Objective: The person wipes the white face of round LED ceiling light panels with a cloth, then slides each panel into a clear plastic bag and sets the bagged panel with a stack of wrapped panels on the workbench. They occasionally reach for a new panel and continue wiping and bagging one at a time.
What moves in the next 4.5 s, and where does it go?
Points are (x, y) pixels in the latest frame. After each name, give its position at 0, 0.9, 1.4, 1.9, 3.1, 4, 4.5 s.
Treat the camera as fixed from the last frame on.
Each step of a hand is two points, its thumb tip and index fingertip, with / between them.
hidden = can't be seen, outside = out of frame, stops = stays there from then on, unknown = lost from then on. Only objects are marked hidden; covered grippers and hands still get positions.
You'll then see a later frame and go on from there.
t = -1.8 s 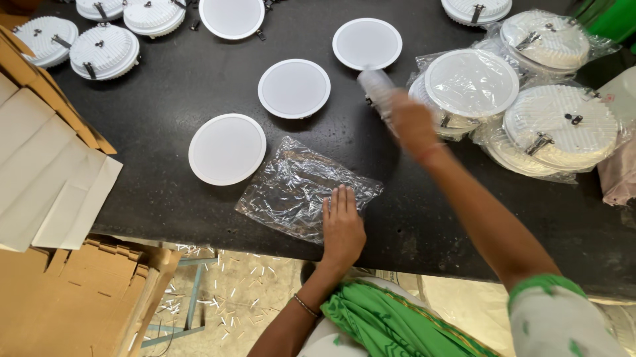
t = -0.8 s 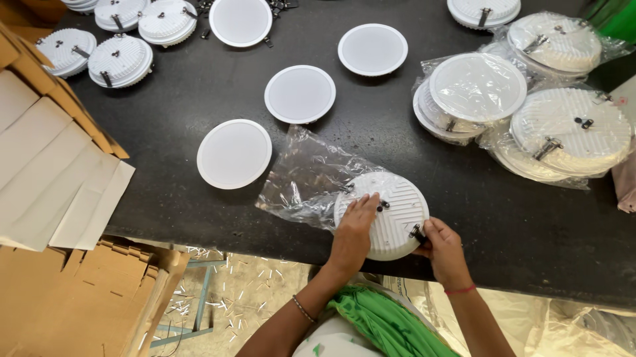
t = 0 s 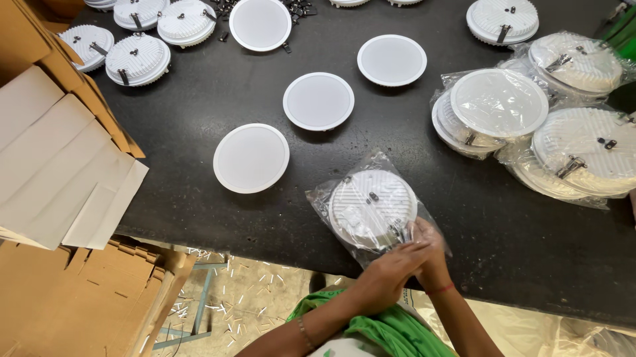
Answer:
round white LED panel: (373, 208) (379, 226) (375, 245) (375, 249) (407, 188) (503, 100) (503, 100)
clear plastic bag: (373, 210) (381, 211) (374, 231) (381, 238) (406, 186) (501, 99) (501, 99)
left hand: (414, 270)/(428, 240) (355, 182)/(360, 184) (359, 196)/(361, 186) (407, 228)/(385, 200) (329, 193)/(329, 166) (339, 227)/(345, 210) (407, 282)/(416, 275)
right hand: (409, 232)/(403, 227) (450, 192)/(438, 182) (387, 212)/(381, 199) (390, 201)/(378, 197) (428, 187)/(435, 172) (518, 279)/(499, 266) outside/(438, 353)

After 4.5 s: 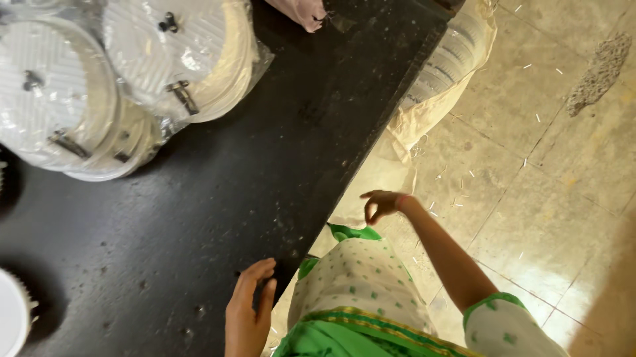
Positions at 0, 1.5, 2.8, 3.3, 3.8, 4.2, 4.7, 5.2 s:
round white LED panel: outside outside outside outside outside outside (215, 172) (241, 216)
clear plastic bag: hidden (143, 290) (185, 251) (170, 278) (197, 263) (194, 266) (172, 261) (164, 271)
left hand: (271, 281)/(269, 265) (218, 315)/(173, 317) (153, 301)/(157, 295) (126, 335)/(97, 341) (166, 262)/(124, 261) (164, 264)/(124, 262) (136, 263)/(100, 256) (96, 282)/(72, 264)
right hand: (371, 224)/(366, 220) (78, 241)/(76, 219) (138, 289)/(92, 253) (215, 248)/(170, 218) (117, 260)/(103, 248) (29, 274)/outside (235, 96)/(232, 98) (274, 164)/(266, 164)

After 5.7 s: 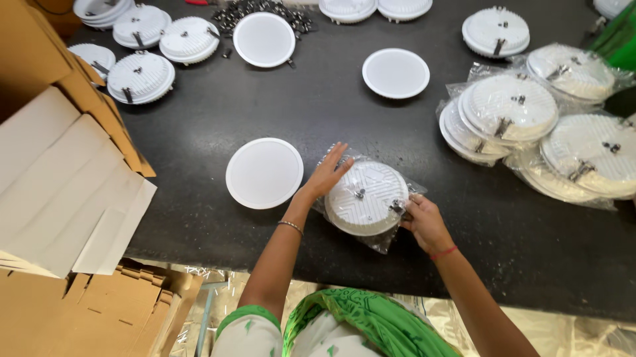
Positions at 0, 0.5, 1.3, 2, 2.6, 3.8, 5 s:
round white LED panel: (367, 197) (375, 202) (357, 193) (388, 244) (390, 255) (395, 250) (594, 123)
clear plastic bag: (366, 196) (350, 188) (366, 202) (391, 228) (396, 241) (395, 248) (594, 125)
left hand: (352, 161)/(345, 143) (404, 223)/(414, 200) (367, 234)/(379, 218) (356, 201)/(353, 204) (394, 208)/(393, 200) (368, 227)/(392, 217) (344, 241)/(344, 223)
right hand: (409, 203)/(400, 197) (416, 215)/(407, 206) (394, 209)/(385, 200) (407, 219)/(392, 209) (392, 219)/(394, 219) (393, 211)/(388, 218) (593, 248)/(571, 239)

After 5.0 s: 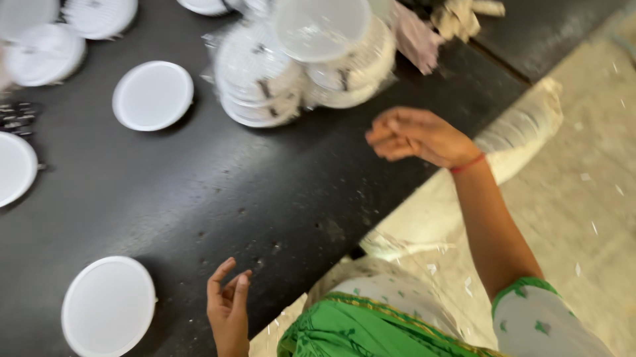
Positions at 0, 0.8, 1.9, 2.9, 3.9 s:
clear plastic bag: hidden hidden (275, 204) (290, 192) (235, 198)
left hand: (243, 279)/(231, 264) (290, 286)/(288, 274) (214, 229)/(211, 233) (255, 234)/(244, 225) (225, 194)/(192, 185)
right hand: (399, 123)/(385, 126) (385, 217)/(388, 209) (330, 127)/(329, 128) (253, 208)/(233, 197) (280, 203)/(280, 186)

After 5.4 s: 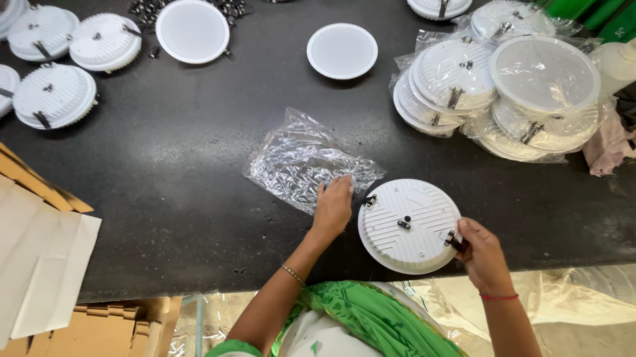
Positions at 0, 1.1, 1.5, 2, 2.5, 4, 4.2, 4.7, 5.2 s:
round white LED panel: (409, 225) (336, 183) (329, 178) (324, 191) (356, 237) (356, 246) (358, 247) (358, 244) (386, 221)
clear plastic bag: (306, 167) (322, 178) (337, 186) (348, 173) (355, 221) (353, 237) (357, 234) (358, 240) (384, 220)
left hand: (350, 188)/(349, 175) (380, 206)/(379, 182) (339, 247)/(341, 200) (322, 187)/(326, 183) (323, 191)/(327, 192) (383, 210)/(368, 195) (358, 207)/(345, 182) (335, 218)/(354, 206) (347, 179)/(341, 155)
right hand: (466, 223)/(453, 222) (381, 187)/(370, 184) (370, 181)/(366, 176) (436, 162)/(420, 159) (366, 205)/(354, 202) (362, 203)/(365, 203) (361, 197)/(363, 208) (364, 204)/(356, 206) (417, 199)/(412, 197)

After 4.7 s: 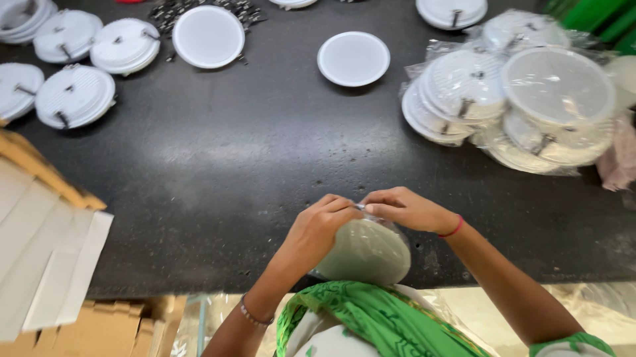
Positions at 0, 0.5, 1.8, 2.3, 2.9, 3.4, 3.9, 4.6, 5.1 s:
round white LED panel: (362, 251) (390, 230) (538, 84) (538, 84) (538, 84) (538, 84) (538, 84) (538, 84) hidden
round white LED panel: (354, 59) (354, 59) (348, 93) (337, 157) stops
clear plastic bag: (362, 247) (389, 228) (537, 84) (537, 84) (537, 84) (537, 84) (537, 84) (537, 84) hidden
clear plastic bag: hidden hidden hidden hidden hidden (611, 356) (423, 200) (234, 183) (236, 213)
left hand: (339, 224)/(359, 213) (353, 186)/(348, 162) (306, 112)/(307, 110) (260, 175)/(256, 168) unknown
right hand: (369, 211)/(361, 213) (422, 209)/(417, 206) (562, 311)/(551, 302) (458, 311)/(454, 310) (472, 314)/(474, 311) outside (489, 211)/(465, 173) (295, 179)/(303, 177) (299, 191)/(297, 187)

